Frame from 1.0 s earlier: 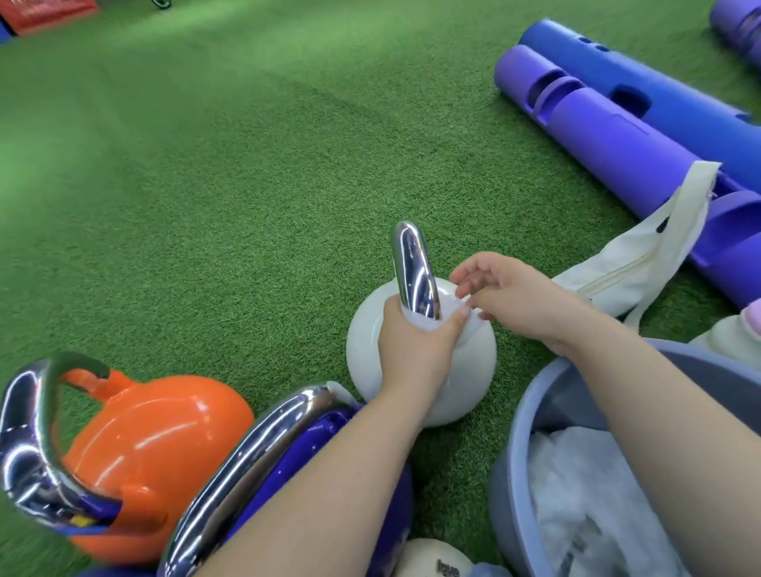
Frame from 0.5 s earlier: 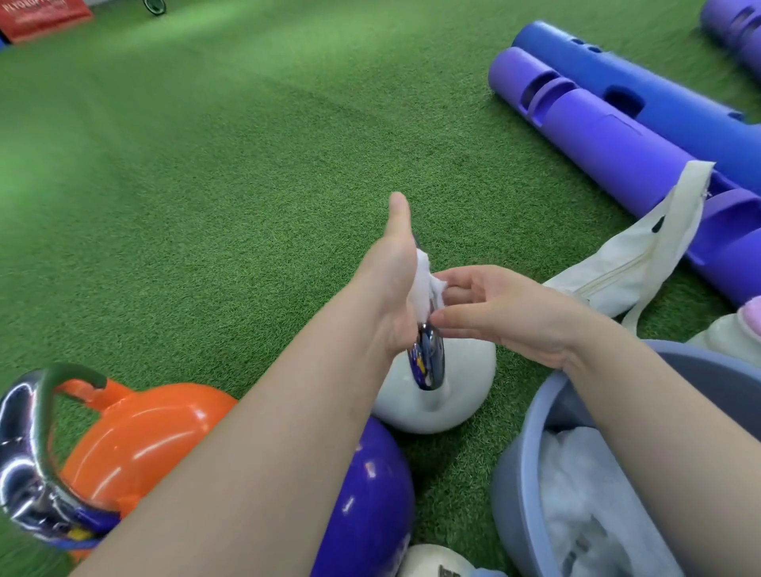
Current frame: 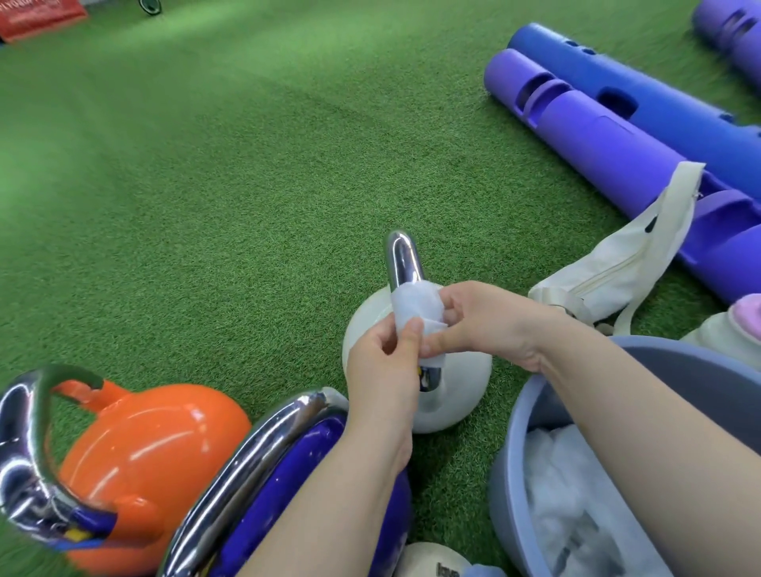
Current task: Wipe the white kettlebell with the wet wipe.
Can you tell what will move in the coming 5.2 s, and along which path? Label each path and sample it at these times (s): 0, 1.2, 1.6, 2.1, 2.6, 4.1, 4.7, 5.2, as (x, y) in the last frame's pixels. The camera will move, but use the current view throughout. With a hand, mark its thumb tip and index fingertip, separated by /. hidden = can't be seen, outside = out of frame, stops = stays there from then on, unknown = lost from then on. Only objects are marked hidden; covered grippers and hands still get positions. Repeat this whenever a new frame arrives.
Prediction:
white kettlebell with chrome handle: (417, 345) (431, 346) (449, 338) (453, 348) (441, 337) (446, 344) (442, 345) (427, 347)
white wet wipe: (419, 309) (438, 282) (467, 264) (490, 274) (452, 266) (447, 276) (436, 271) (429, 278)
left hand: (415, 317)/(433, 311) (451, 247)/(438, 270) (427, 252)/(363, 198) (493, 291)/(492, 234) (399, 297)/(401, 270) (423, 305)/(426, 262) (417, 313)/(428, 264) (367, 258)/(395, 279)
right hand: (415, 355)/(403, 333) (411, 304)/(409, 305) (499, 280)/(468, 285) (517, 263)/(502, 183) (462, 272)/(459, 260) (476, 290)/(486, 304) (426, 234)/(416, 262) (407, 240)/(431, 263)

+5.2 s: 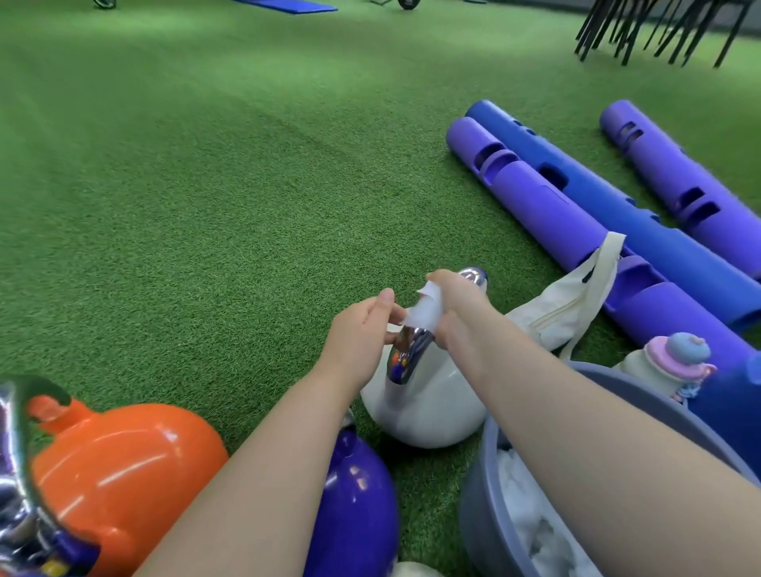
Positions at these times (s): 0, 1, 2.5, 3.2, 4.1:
white kettlebell with chrome handle: (428, 369) (404, 329) (392, 332) stops
left hand: (386, 287)/(407, 307) (331, 275)/(342, 291) (376, 282)/(396, 293) (375, 292)/(403, 324) (367, 287)/(398, 318)
right hand: (412, 273)/(426, 295) (428, 268)/(431, 266) (372, 340)/(415, 317) (372, 363)/(412, 341) (368, 358)/(422, 338)

